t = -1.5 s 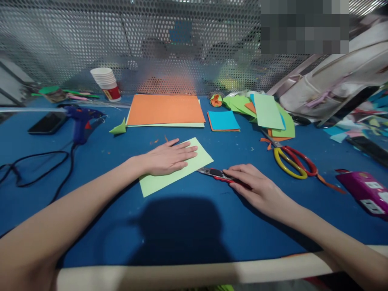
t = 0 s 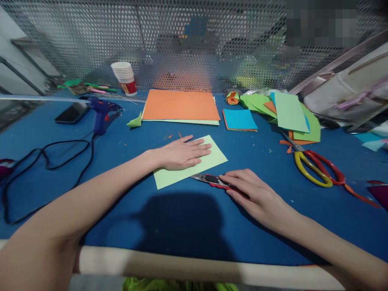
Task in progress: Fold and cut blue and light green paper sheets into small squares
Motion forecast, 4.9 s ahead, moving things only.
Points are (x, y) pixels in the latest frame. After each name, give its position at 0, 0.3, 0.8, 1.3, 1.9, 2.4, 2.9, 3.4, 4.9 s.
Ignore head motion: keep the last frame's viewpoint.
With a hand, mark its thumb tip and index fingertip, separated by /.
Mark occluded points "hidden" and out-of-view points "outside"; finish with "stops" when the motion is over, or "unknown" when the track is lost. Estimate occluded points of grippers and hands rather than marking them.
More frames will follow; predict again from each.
red and black utility knife: (219, 183) (214, 184) (200, 188) (193, 190) (185, 191) (184, 193) (221, 180) (267, 152) (288, 156)
left hand: (201, 162)/(211, 153) (201, 162)/(211, 153) (200, 163)/(211, 153) (200, 163)/(211, 154) (200, 163)/(211, 154) (200, 163)/(210, 153) (201, 162)/(211, 151) (203, 161)/(193, 160) (191, 147)/(191, 138)
right hand: (229, 188)/(216, 179) (224, 189)/(211, 180) (214, 193)/(200, 184) (208, 194)/(194, 187) (201, 195)/(188, 189) (198, 196)/(187, 189) (243, 188)/(229, 176) (265, 157)/(259, 149) (210, 139)/(209, 138)

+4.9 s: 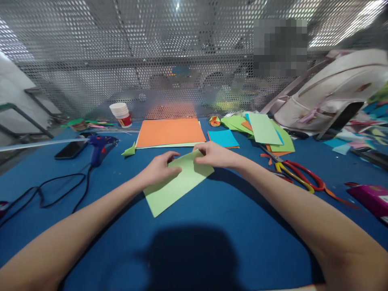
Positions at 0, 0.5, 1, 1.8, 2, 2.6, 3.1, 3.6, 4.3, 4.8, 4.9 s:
light green folded paper: (178, 179) (179, 160) (182, 161) (183, 162) (183, 162) (185, 162) (180, 156) (183, 157) (183, 164) stops
left hand: (181, 170)/(181, 161) (177, 154)/(177, 152) (179, 154)/(179, 153) (178, 152)/(177, 151) (179, 152)/(178, 152) (181, 154)/(181, 150) (175, 147)/(176, 147) (178, 156)/(179, 150) (179, 154)/(180, 149) (172, 151)/(182, 151) (169, 148)/(180, 149)
right hand: (197, 162)/(196, 161) (190, 145)/(194, 153) (190, 146)/(196, 155) (193, 142)/(195, 150) (194, 142)/(193, 149) (195, 141)/(194, 149) (184, 156)/(185, 154) (187, 154)/(187, 151) (191, 152)/(189, 149) (196, 153)/(189, 151) (197, 153)/(189, 151)

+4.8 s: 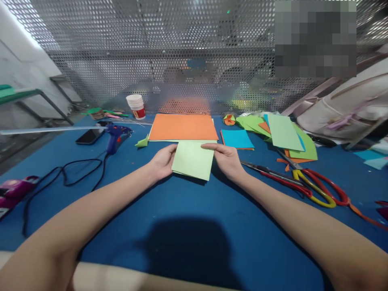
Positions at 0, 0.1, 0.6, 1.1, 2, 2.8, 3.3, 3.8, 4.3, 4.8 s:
light green folded paper: (193, 160) (193, 160) (196, 158) (196, 158) (197, 154) (206, 148) (202, 153) (199, 164) (193, 176) (188, 171)
left hand: (184, 146)/(193, 147) (181, 143)/(192, 145) (191, 156)/(194, 147) (191, 157)/(194, 146) (193, 154)/(193, 145) (191, 157)/(190, 160) (191, 152)/(182, 160) (186, 166)/(176, 173) (185, 167)/(176, 172) (181, 160)/(173, 164)
right hand: (209, 150)/(202, 147) (210, 151)/(202, 147) (212, 150)/(203, 147) (212, 149)/(204, 147) (207, 165)/(213, 165) (206, 167)/(207, 167) (223, 149)/(224, 146) (203, 157)/(208, 151) (196, 160)/(196, 151) (201, 159)/(210, 167)

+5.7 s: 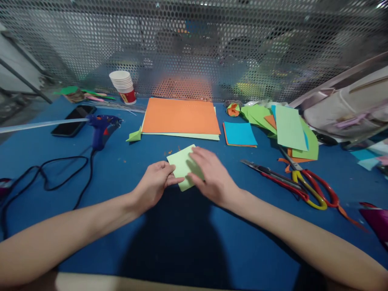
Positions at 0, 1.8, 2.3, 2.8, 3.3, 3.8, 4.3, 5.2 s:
left hand: (178, 165)/(172, 172) (175, 174)/(179, 177) (179, 181)/(177, 178) (184, 184)/(177, 180) (184, 185)/(178, 179) (177, 181)/(184, 180) (179, 182)/(182, 179) (184, 185)/(179, 178)
right hand: (189, 175)/(186, 155) (173, 180)/(173, 156) (198, 182)/(186, 177) (198, 185)/(189, 181) (194, 189)/(186, 179) (156, 189)/(161, 158) (160, 188)/(167, 161) (172, 179)/(180, 154)

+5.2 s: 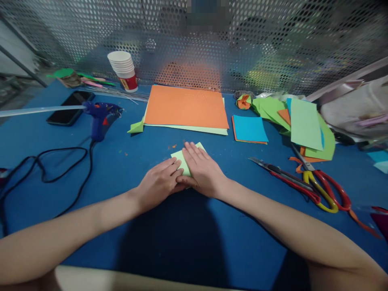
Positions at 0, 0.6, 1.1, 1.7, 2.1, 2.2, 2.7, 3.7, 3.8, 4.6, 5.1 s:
light green folded paper: (192, 163) (192, 165) (192, 165) (194, 165) (194, 164) (194, 164) (194, 164) (187, 175) (186, 177) (190, 169) (192, 172)
red and black utility knife: (285, 176) (285, 176) (285, 176) (285, 176) (285, 176) (285, 176) (285, 176) (285, 176) (285, 176) (285, 176) (276, 171)
left hand: (189, 183)/(183, 174) (188, 183)/(183, 173) (188, 182)/(180, 175) (186, 181)/(179, 174) (185, 180)/(179, 174) (186, 180)/(179, 174) (185, 180)/(179, 174) (180, 170)/(184, 164) (180, 172)/(184, 165) (187, 187)/(192, 181) (188, 177)/(193, 171)
right hand: (176, 176)/(184, 148) (183, 169)/(193, 144) (187, 171)/(193, 145) (201, 177)/(205, 149) (201, 198)/(200, 162) (201, 197)/(200, 161) (192, 170)/(193, 144) (204, 168)/(199, 153) (203, 170)/(197, 157) (226, 175)/(224, 166) (283, 179)/(275, 169)

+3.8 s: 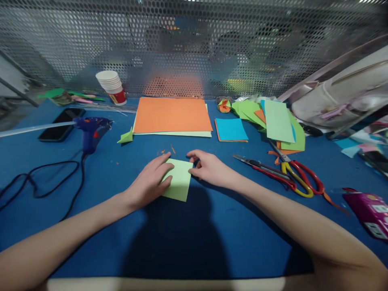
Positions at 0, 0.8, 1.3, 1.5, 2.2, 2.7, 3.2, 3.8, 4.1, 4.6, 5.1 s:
light green folded paper: (176, 179) (179, 171) (179, 173) stops
red and black utility knife: (266, 170) (266, 170) (257, 166) (240, 165) (229, 174) (227, 175) (224, 175) (225, 177) (224, 179) (224, 182) (221, 184)
left hand: (169, 175)/(173, 168) (176, 188)/(181, 182) (176, 178)/(181, 173) (186, 176)/(191, 169) (187, 182)/(193, 170) (188, 180)/(194, 173) stops
right hand: (190, 171)/(185, 160) (210, 173)/(208, 165) (262, 172)/(256, 164) (248, 170)/(240, 161) (238, 177)/(227, 168) (237, 178)/(225, 169) (236, 178)/(223, 171) (236, 180)/(223, 172) (235, 184)/(223, 176) (234, 188)/(221, 179) (232, 191)/(219, 181)

